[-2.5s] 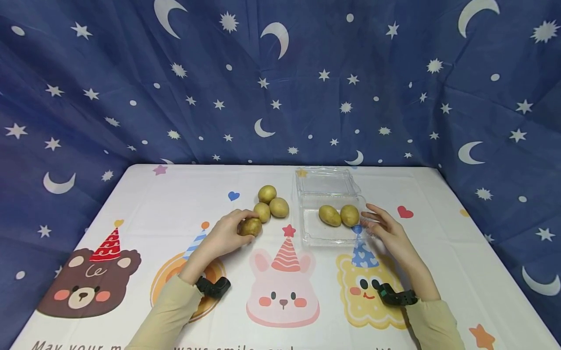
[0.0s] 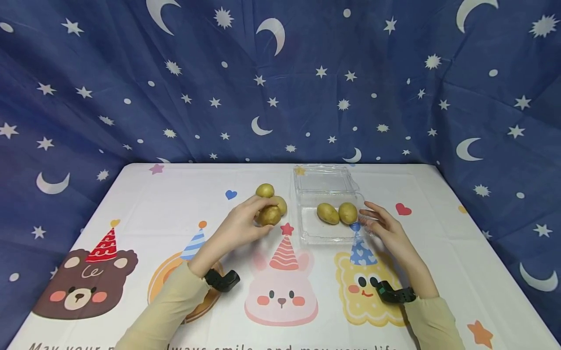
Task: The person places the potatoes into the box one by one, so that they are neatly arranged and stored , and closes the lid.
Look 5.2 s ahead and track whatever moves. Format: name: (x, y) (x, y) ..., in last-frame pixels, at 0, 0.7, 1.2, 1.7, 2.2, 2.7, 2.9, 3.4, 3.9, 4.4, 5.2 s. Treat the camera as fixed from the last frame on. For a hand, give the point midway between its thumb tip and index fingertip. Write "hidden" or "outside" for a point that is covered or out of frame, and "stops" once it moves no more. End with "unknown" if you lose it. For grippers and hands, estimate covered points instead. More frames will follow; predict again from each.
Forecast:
brownish yellow potato: (270, 216) (288, 210) (302, 208) (311, 205) (312, 205) (313, 207) stops
left hand: (273, 215) (291, 211) (305, 208) (315, 205) stops

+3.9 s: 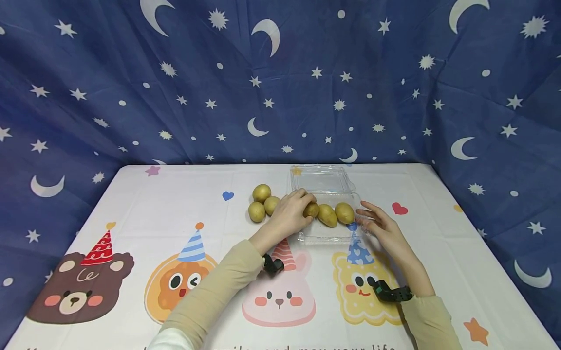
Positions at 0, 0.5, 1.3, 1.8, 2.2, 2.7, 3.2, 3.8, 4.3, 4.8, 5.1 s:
left hand: (312, 210) (312, 209) (311, 209) (310, 209) (307, 210) (300, 211) (289, 212) (275, 204) (265, 201) (260, 202) (260, 206)

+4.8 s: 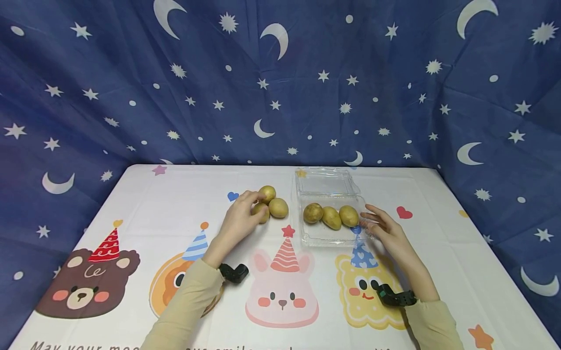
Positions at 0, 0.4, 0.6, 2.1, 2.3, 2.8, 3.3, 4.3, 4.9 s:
round yellow potato: (261, 213) (262, 213) (262, 213) (260, 213) (260, 213) (260, 211) (261, 209) (270, 210) (282, 211)
left hand: (265, 203) (265, 207) (265, 209) (264, 212) (263, 212) (263, 211) (264, 209) (273, 208) (286, 212)

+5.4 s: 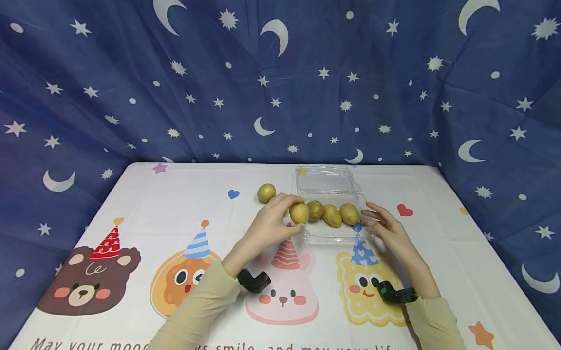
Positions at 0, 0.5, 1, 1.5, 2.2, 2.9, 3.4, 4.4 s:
round yellow potato: (299, 213) (319, 215) (339, 218) (349, 219) (352, 224) (353, 228) stops
left hand: (302, 213) (324, 216) (343, 219) (353, 221) (357, 226) (356, 226) (351, 227) (352, 223)

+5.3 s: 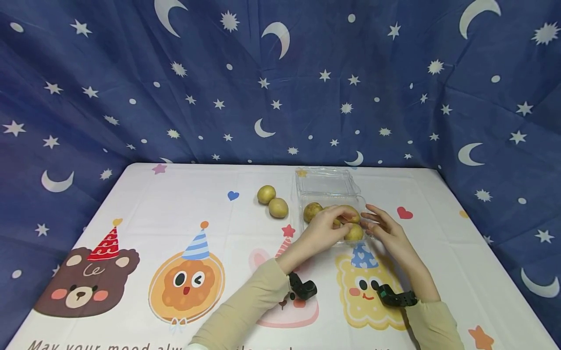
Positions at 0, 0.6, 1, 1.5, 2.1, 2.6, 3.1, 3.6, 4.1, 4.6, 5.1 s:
left hand: (352, 221) (339, 217) (327, 213) (309, 206) (287, 195) (272, 188) (264, 185) (262, 190) (265, 192) stops

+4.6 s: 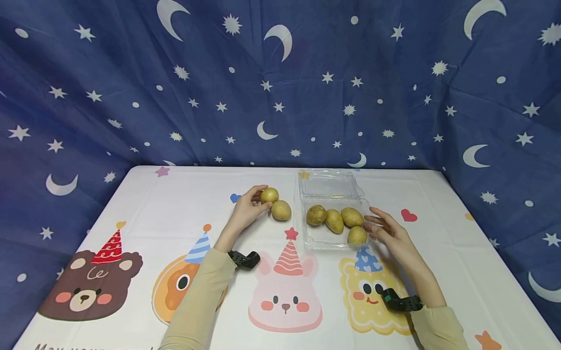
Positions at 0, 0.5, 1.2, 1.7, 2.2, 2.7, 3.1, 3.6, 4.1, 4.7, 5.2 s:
shiny yellow potato: (269, 196) (267, 197) (265, 197) (269, 191) (281, 192) (293, 197) (300, 200) (309, 208) (317, 214) (326, 221) (335, 227)
left hand: (268, 195) (267, 197) (265, 196) (268, 191) (280, 191) (292, 197) (300, 201) (310, 207) (316, 213) (324, 221) (333, 227)

